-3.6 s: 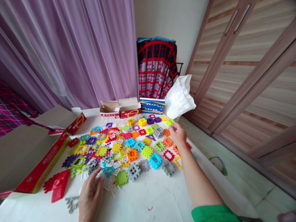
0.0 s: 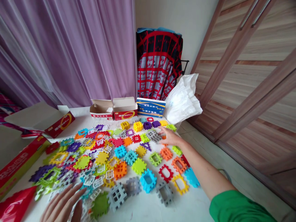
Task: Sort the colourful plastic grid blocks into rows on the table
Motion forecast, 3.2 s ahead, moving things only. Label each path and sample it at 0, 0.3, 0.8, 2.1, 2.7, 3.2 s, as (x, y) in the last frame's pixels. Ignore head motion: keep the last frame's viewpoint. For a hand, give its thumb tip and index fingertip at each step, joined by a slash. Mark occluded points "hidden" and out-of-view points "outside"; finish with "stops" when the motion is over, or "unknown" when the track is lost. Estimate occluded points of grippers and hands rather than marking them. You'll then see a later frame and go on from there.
right hand: (161, 141)/(157, 127) (159, 142)/(155, 128) (158, 142)/(153, 130) (158, 149)/(154, 134) (163, 140)/(159, 138) (162, 142)/(158, 140)

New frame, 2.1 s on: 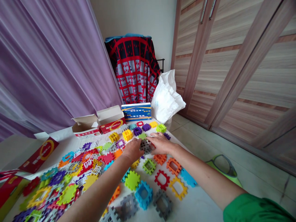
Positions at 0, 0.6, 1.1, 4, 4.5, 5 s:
left hand: (142, 152)/(142, 143) (140, 157)/(144, 153) (144, 156)/(147, 151) unknown
right hand: (152, 155)/(145, 141) (154, 145)/(150, 143) (153, 147)/(150, 145) (136, 151)/(130, 147) (118, 158)/(116, 157) (90, 155)/(96, 151)

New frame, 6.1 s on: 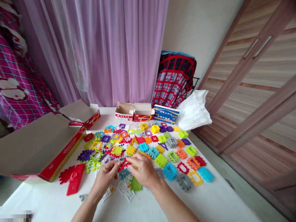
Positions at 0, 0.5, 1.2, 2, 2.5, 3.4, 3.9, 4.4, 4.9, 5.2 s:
red frame block: (123, 165) (135, 173) (154, 175) (156, 140) (153, 139) hidden hidden hidden (152, 144) (152, 144)
yellow frame block: hidden hidden hidden (139, 167) (139, 167) (139, 167) (139, 167) (139, 167) (139, 162) (127, 164)
left hand: (122, 162)/(120, 171) (134, 176)/(130, 174) (150, 176)/(146, 176) (114, 170)/(115, 165) (114, 170)/(115, 165) (114, 170)/(115, 165) (112, 169)/(114, 165) (108, 168)/(109, 163) (109, 168)/(110, 163) (117, 168)/(116, 162)
right hand: (129, 165)/(124, 161) (137, 177)/(135, 164) (158, 179)/(156, 172) (155, 145)/(156, 143) (155, 144)/(153, 145) (147, 152)/(140, 145) (146, 155)/(140, 147) (146, 151)/(141, 146) (140, 162)/(140, 153) (129, 172)/(127, 160)

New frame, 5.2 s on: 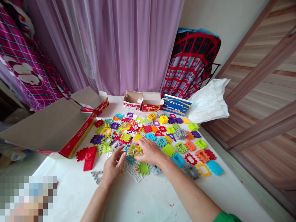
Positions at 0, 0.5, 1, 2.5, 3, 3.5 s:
yellow frame block: (135, 150) (125, 150) hidden (123, 149) stops
solid yellow block: (137, 138) (137, 139) hidden (173, 132) hidden hidden
left hand: (126, 153)/(125, 148) (120, 153)/(120, 151) (117, 151)/(118, 150) (130, 154)/(129, 156) stops
right hand: (137, 157)/(135, 146) (138, 142)/(137, 138) (139, 133)/(138, 135) (176, 140)/(169, 132) (172, 142)/(164, 136) (172, 144)/(166, 135)

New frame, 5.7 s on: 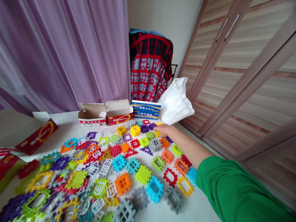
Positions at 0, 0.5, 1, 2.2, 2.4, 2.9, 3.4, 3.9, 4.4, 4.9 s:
solid lime green block: (77, 179) (77, 179) (77, 179) (78, 179) (78, 177) (110, 176) (129, 157) (130, 155) (130, 157) (116, 171)
solid lime green block: (99, 188) (99, 188) (99, 188) (99, 188) (99, 188) (100, 189) (101, 189) (101, 178) (102, 168) (115, 172)
right hand: (162, 137)/(154, 133) (162, 134)/(156, 130) (174, 142)/(171, 143) (147, 154)/(144, 150) (151, 151)/(147, 147) (121, 185)/(116, 159) (130, 168)/(129, 151) (132, 166)/(131, 149) (132, 168)/(130, 150) (121, 181)/(119, 161)

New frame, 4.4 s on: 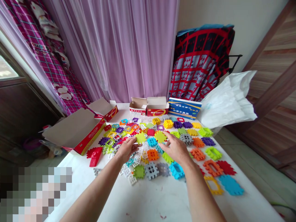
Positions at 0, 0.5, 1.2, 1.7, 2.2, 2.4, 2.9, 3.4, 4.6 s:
solid lime green block: (160, 137) (150, 141) (147, 142) (147, 145) (181, 144) (186, 153) (169, 154) (167, 155) (160, 152)
solid lime green block: (141, 138) (148, 143) (146, 144) (146, 147) (180, 146) (185, 154) (169, 156) (167, 157) (159, 153)
left hand: (138, 136)/(137, 139) (147, 143)/(145, 144) (145, 143)/(144, 146) (146, 146)/(143, 148) (132, 141)/(135, 139) (117, 146)/(117, 142) (113, 153)/(112, 146) (109, 148)/(108, 143) (102, 145)/(109, 150)
right hand: (161, 143)/(162, 132) (153, 147)/(152, 135) (147, 150)/(148, 138) (147, 153)/(150, 142) (180, 151)/(183, 143) (185, 158)/(189, 152) (172, 159)/(175, 154) (173, 157)/(173, 152) (123, 135)/(122, 132)

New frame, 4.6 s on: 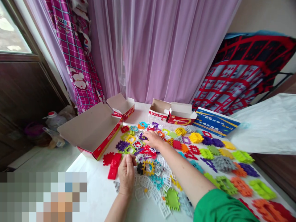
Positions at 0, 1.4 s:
right hand: (145, 141)/(142, 137) (152, 155)/(149, 156)

